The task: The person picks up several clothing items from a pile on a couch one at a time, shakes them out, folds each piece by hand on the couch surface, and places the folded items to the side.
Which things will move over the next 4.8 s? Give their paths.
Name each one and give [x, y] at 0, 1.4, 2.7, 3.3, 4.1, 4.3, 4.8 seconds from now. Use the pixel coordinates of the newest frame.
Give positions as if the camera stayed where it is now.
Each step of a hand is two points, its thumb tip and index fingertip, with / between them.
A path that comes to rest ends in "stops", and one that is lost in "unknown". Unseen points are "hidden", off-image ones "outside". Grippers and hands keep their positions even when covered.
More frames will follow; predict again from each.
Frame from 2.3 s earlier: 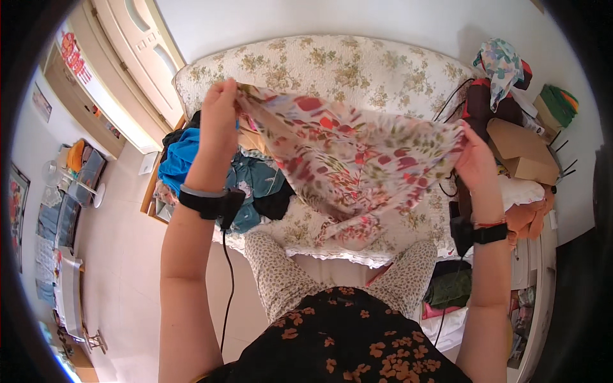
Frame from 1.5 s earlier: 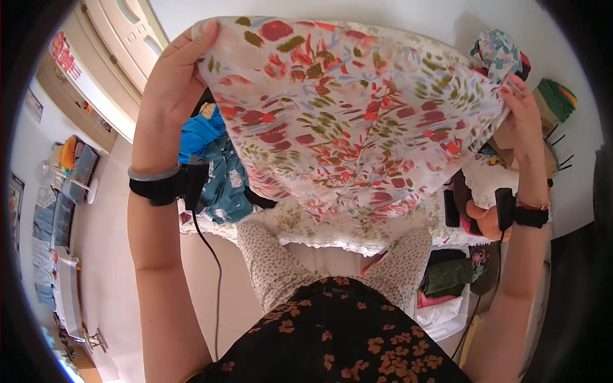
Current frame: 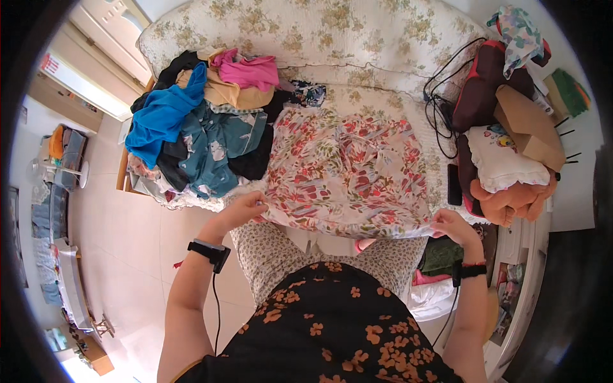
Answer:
white garment with red floral print: [347, 172] [345, 156] [364, 137] [381, 146] [374, 155] [371, 155] [393, 169]
left hand: [267, 206]/[266, 206] [274, 172]/[279, 169] [331, 142]/[327, 137] [333, 158]/[329, 157] [342, 167]/[337, 170] [349, 172]/[349, 174] [331, 176]/[334, 174]
right hand: [433, 225]/[435, 225] [420, 199]/[418, 193] [357, 157]/[363, 147] [364, 172]/[374, 155] [368, 173]/[361, 174] [363, 177]/[352, 184] [411, 171]/[406, 168]

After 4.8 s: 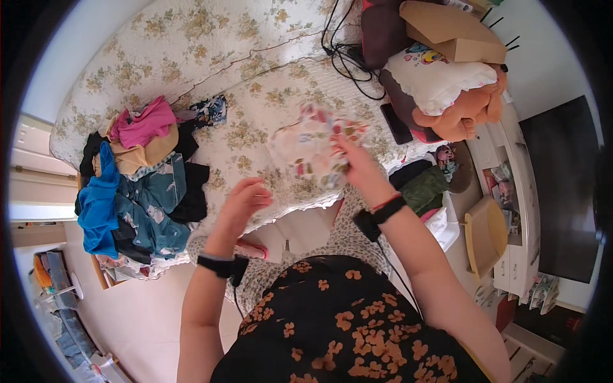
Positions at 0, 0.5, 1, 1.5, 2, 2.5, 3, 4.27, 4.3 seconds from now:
white garment with red floral print: [318, 146] [430, 179] [427, 196] [424, 212] [421, 228] stops
pink T-shirt: [143, 123] [143, 123] [143, 123] [145, 122] [148, 114] [179, 129] [264, 121] [212, 130] [210, 133]
pale yellow cloth: [144, 153] [144, 153] [144, 153] [144, 153] [107, 146] [115, 177] [185, 161] [83, 304] [83, 304]
left hand: [259, 186]/[263, 181] [192, 215]/[193, 209] [192, 186]/[194, 181] [155, 136]/[151, 125] [132, 117]/[126, 109] [175, 141]/[165, 122] [148, 156]/[149, 148] [97, 76]/[120, 58] [95, 84]/[118, 65]
right hand: [341, 137]/[334, 136] [433, 193]/[435, 177] [367, 117]/[362, 117] [259, 182]/[257, 181] [235, 129]/[234, 114] [170, 101]/[163, 89] outside [326, 20]/[316, 25] [324, 12]/[312, 18]

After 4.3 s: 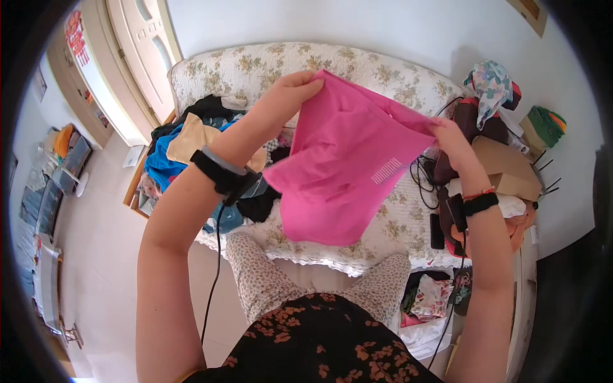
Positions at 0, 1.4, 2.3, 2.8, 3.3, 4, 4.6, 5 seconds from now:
pink T-shirt: [345, 156] [357, 188] [371, 184] [354, 152] [344, 167] [372, 138] [347, 166] [371, 196]
left hand: [324, 80]/[332, 81] [364, 163]/[355, 157] [354, 170]/[357, 163] [313, 79]/[310, 80] [296, 71]/[288, 73] [277, 80]/[283, 82] [296, 104]/[309, 106] [363, 156]/[370, 135]
right hand: [427, 126]/[419, 126] [375, 139]/[364, 141] [400, 126]/[389, 131] [415, 136]/[412, 135] [410, 171]/[411, 156] [467, 109]/[459, 106] [408, 128]/[399, 129] [367, 132]/[359, 137]

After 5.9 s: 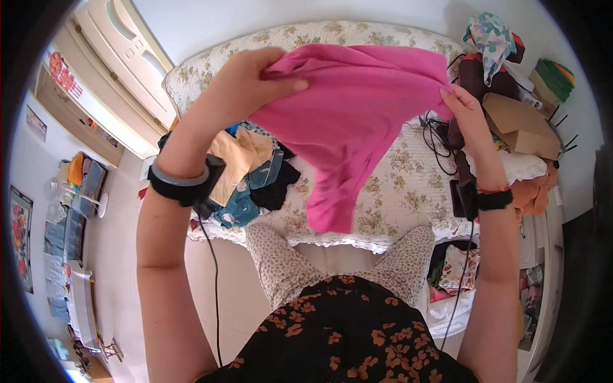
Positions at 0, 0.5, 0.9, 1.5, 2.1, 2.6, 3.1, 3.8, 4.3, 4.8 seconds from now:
pink T-shirt: [354, 115] [342, 131] [335, 79] [349, 182] [349, 182] [349, 145] [352, 149] [344, 188] [351, 194] [376, 204]
left hand: [297, 85]/[291, 78] [293, 77]/[292, 73] [286, 71]/[286, 64] [311, 238]/[311, 234] [322, 234]/[322, 232] [342, 161]/[346, 151] [336, 184]/[341, 179] [342, 217]/[348, 197] [337, 215]/[349, 197] [360, 203]/[367, 196]
right hand: [444, 92]/[437, 85] [426, 88]/[422, 90] [438, 80]/[432, 75] [384, 213]/[383, 212] [347, 235]/[344, 225] [362, 173]/[365, 161] [365, 190]/[359, 181] [361, 187]/[362, 184] [352, 205]/[353, 191] [380, 211]/[378, 199]

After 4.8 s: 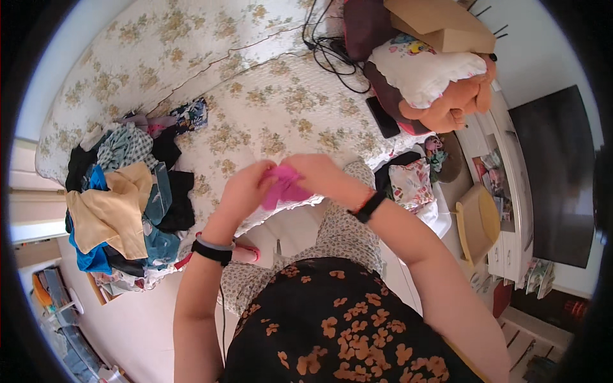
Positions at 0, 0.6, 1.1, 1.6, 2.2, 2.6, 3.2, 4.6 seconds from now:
pink T-shirt: [284, 186] [464, 216] [406, 240] stops
pale yellow cloth: [113, 211] [113, 211] [113, 211] [102, 216] [120, 215] [222, 244] [251, 171] [227, 207]
left hand: [266, 185]/[271, 172] [164, 204]/[161, 193] [178, 220]/[170, 210] [114, 207]/[94, 219] [151, 176]/[147, 155] [174, 208]/[201, 164] [212, 184]/[246, 172] [131, 206]/[131, 166]
right hand: [295, 181]/[286, 167] [464, 218]/[472, 216] [397, 154]/[395, 149] [262, 203]/[254, 199] [213, 195]/[188, 134] [256, 206]/[236, 184] [259, 97]/[235, 108] [301, 137]/[282, 141]

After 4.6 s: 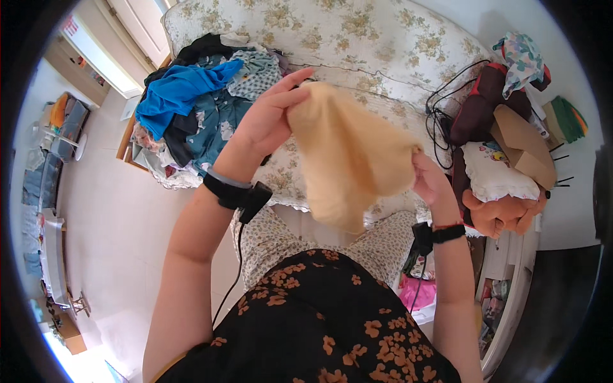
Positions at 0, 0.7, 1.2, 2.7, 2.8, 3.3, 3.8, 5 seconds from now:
pale yellow cloth: [350, 153] [345, 149] [351, 167] [354, 168] [352, 171] [354, 133] [342, 163] [370, 163]
left hand: [306, 90]/[316, 74] [269, 111]/[273, 92] [288, 117]/[294, 106] [276, 139]/[282, 129] [285, 141]/[291, 131] [279, 139]/[282, 135] [292, 160]/[292, 163] [371, 192]/[369, 184]
right hand: [414, 152]/[399, 148] [457, 169]/[456, 157] [437, 154]/[433, 148] [435, 165]/[434, 152] [427, 161]/[425, 148] [427, 177]/[429, 173] [393, 178]/[392, 180] [379, 181]/[384, 183]

